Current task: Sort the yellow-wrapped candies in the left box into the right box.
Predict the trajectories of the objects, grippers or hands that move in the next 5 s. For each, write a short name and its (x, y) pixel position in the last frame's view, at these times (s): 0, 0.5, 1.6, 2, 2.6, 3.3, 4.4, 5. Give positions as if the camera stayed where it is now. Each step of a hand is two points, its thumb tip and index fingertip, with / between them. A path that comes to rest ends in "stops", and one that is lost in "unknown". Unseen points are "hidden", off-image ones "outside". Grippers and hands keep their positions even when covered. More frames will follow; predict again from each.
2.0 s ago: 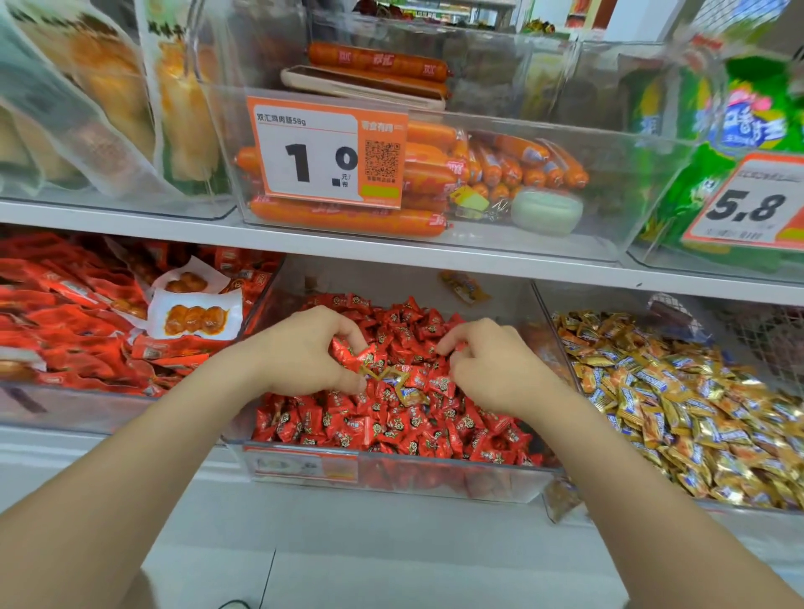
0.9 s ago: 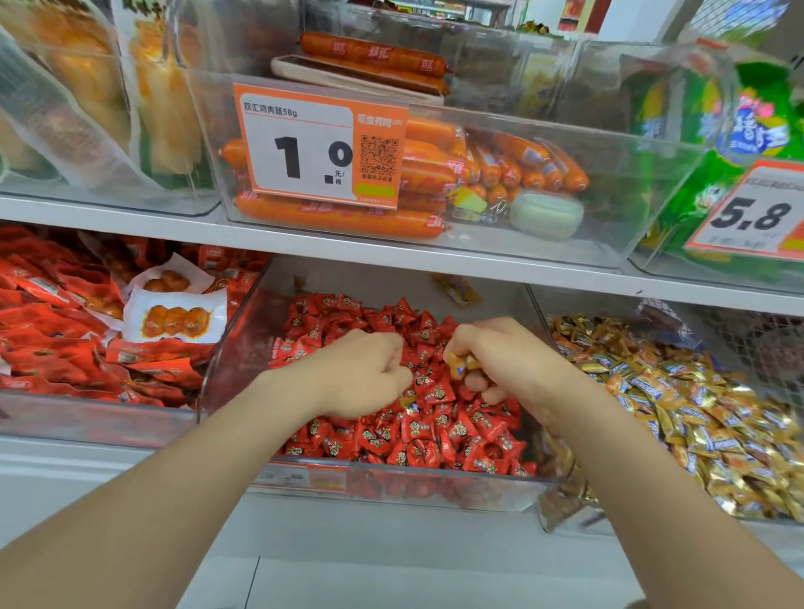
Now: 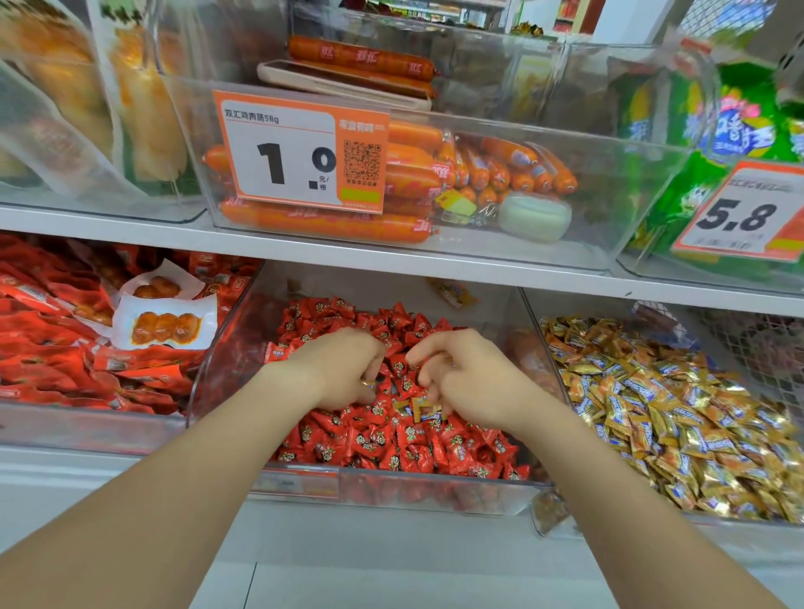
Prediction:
yellow-wrapped candy: hidden hidden (335, 355) (346, 358) (385, 344) hidden hidden hidden
yellow-wrapped candy: (403, 408) hidden (376, 365) (376, 357) hidden hidden hidden hidden
yellow-wrapped candy: (427, 409) hidden hidden hidden (479, 359) hidden hidden hidden
left hand: (371, 395)/(366, 380) (417, 411)/(395, 397) (377, 368)/(361, 377) (378, 360)/(356, 368) (410, 361)/(402, 350) (650, 413)/(641, 362) (377, 451)/(325, 416) (386, 381)/(367, 352)
right hand: (445, 369)/(416, 378) (458, 375)/(452, 391) (394, 357)/(393, 373) (417, 419)/(432, 384) (481, 339)/(474, 337) (732, 385)/(694, 349) (427, 420)/(388, 404) (426, 355)/(415, 351)

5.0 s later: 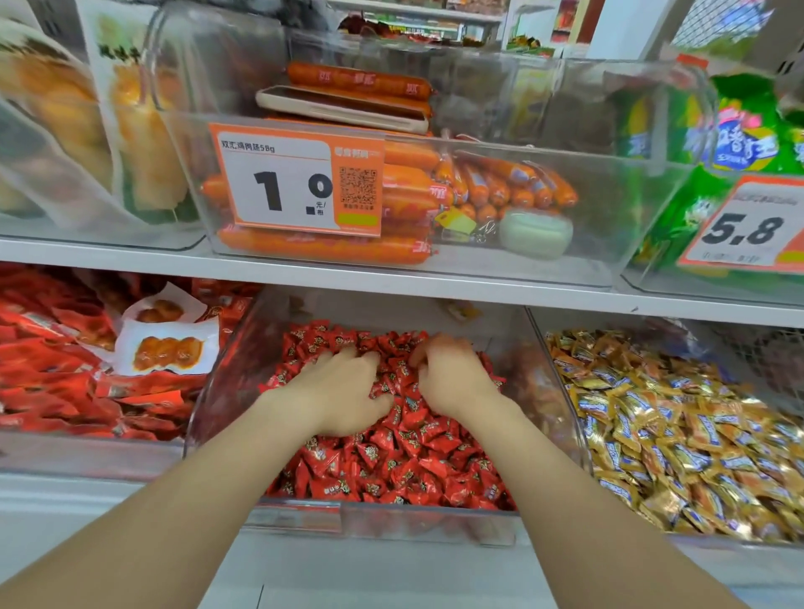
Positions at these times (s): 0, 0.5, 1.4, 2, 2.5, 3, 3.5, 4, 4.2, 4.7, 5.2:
left hand: (390, 400)/(370, 370) (371, 430)/(392, 364) (400, 477)/(392, 422) (400, 473)/(340, 421) (343, 519)/(348, 389) (363, 506)/(395, 445) (302, 399)/(312, 377) (347, 408)/(349, 374) (348, 405)/(338, 398) (337, 360)/(309, 361) (320, 368)/(343, 345)
right hand: (431, 372)/(420, 367) (401, 408)/(404, 382) (459, 384)/(446, 357) (521, 432)/(474, 420) (433, 430)/(401, 414) (411, 436)/(367, 414) (349, 397)/(326, 372) (414, 406)/(394, 392) (405, 397)/(394, 389) (366, 422)/(357, 378) (371, 356)/(384, 328)

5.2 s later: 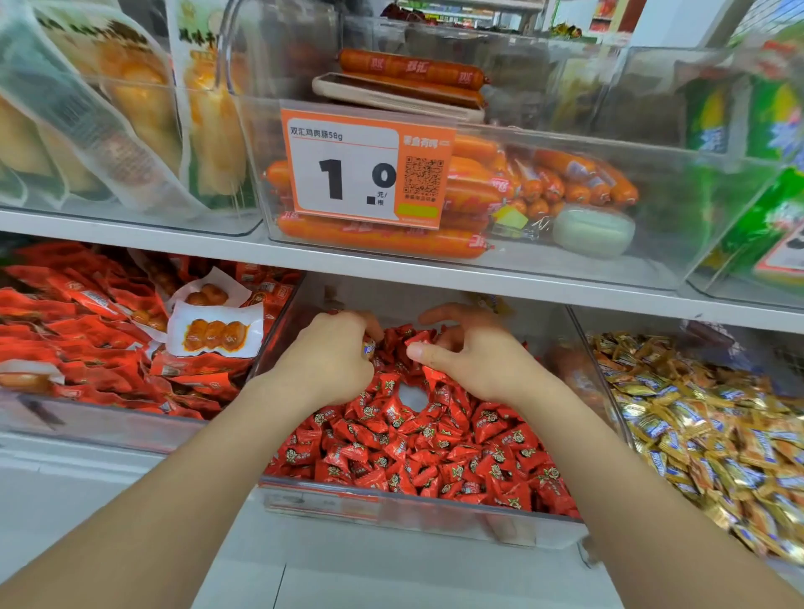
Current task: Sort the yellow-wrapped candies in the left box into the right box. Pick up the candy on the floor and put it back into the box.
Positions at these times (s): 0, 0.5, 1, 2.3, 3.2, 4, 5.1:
clear bin of red candies: (427, 414) (427, 414) (427, 414) (427, 414) (435, 417) (427, 382) (423, 386)
yellow-wrapped candy: (368, 345) (359, 378) hidden (430, 372) hidden hidden hidden
left hand: (358, 359)/(380, 337) (354, 379)/(366, 374) (330, 403)/(336, 405) (435, 374)/(421, 358) (295, 494)/(340, 488) (308, 437)/(349, 430) outside
right hand: (410, 349)/(422, 322) (493, 381)/(449, 358) (425, 468)/(400, 454) (457, 393)/(445, 348) (503, 512)/(504, 508) (506, 470)/(487, 459) outside

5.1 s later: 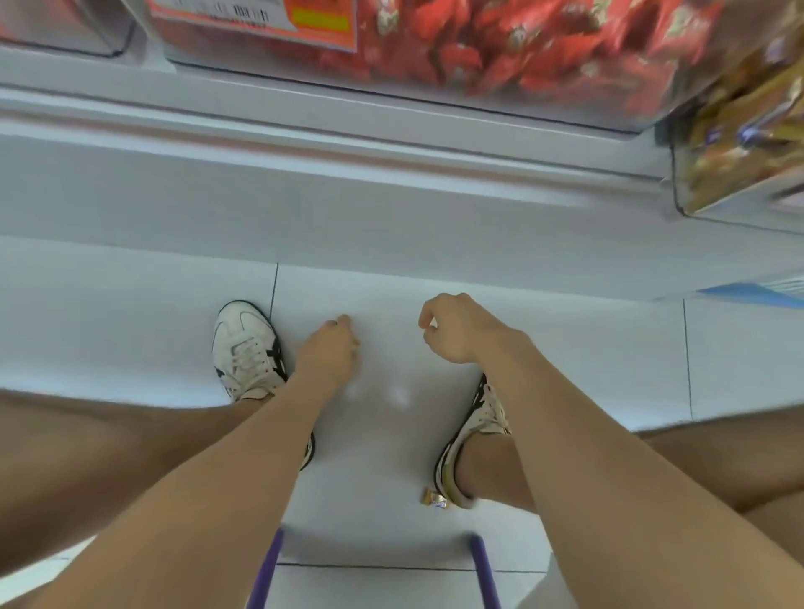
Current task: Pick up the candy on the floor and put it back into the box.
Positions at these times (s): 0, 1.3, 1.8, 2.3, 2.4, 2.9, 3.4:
clear bin of yellow candies: (747, 144) (747, 144) (747, 144) (747, 144) (747, 144) (740, 66) (730, 32)
small gold candy: (435, 499) (445, 461) (635, 367) hidden hidden hidden hidden
left hand: (350, 350)/(346, 338) (429, 449)/(428, 440) (588, 333)/(576, 331) unknown
right hand: (432, 331)/(424, 328) (546, 406)/(529, 403) (584, 346)/(578, 360) unknown

